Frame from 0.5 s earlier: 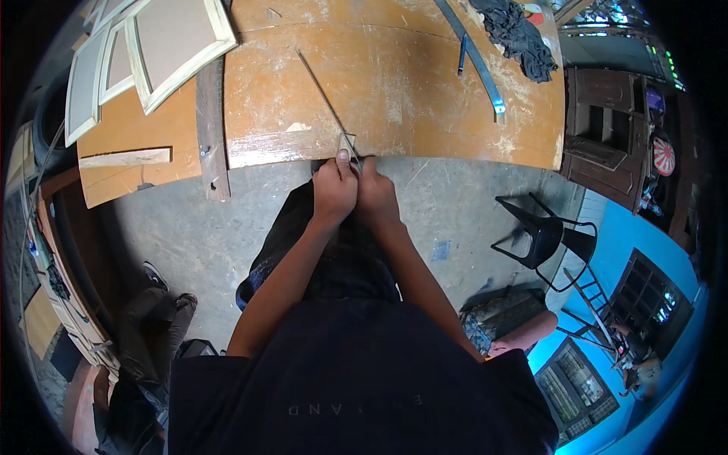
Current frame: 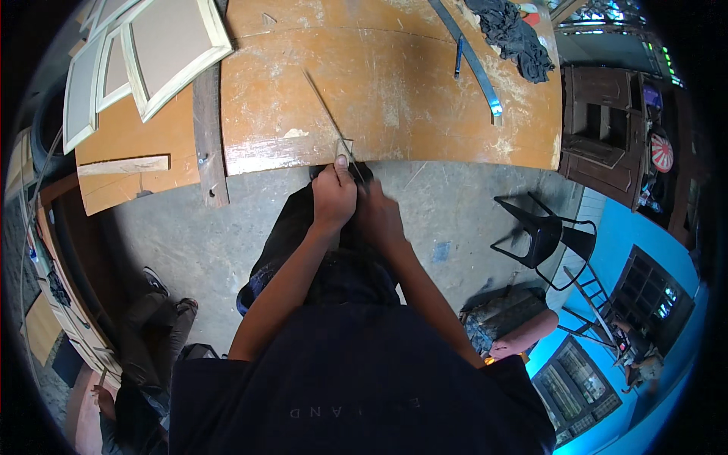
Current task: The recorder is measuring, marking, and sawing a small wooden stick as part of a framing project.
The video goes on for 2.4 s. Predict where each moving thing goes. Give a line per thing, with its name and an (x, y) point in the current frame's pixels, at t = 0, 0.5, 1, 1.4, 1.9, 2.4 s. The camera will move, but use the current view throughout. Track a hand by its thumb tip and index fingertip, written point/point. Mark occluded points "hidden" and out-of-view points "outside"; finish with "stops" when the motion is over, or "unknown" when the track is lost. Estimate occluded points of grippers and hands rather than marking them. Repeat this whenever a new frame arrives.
hand saw with dark green handle: (342, 140) (364, 178) (368, 186) (333, 128) (341, 138) (346, 158)
right hand: (361, 197)/(370, 198) (377, 227)/(385, 227) (398, 241)/(390, 257) (380, 180)/(368, 208) (378, 195)/(370, 217) (378, 207)/(375, 224)

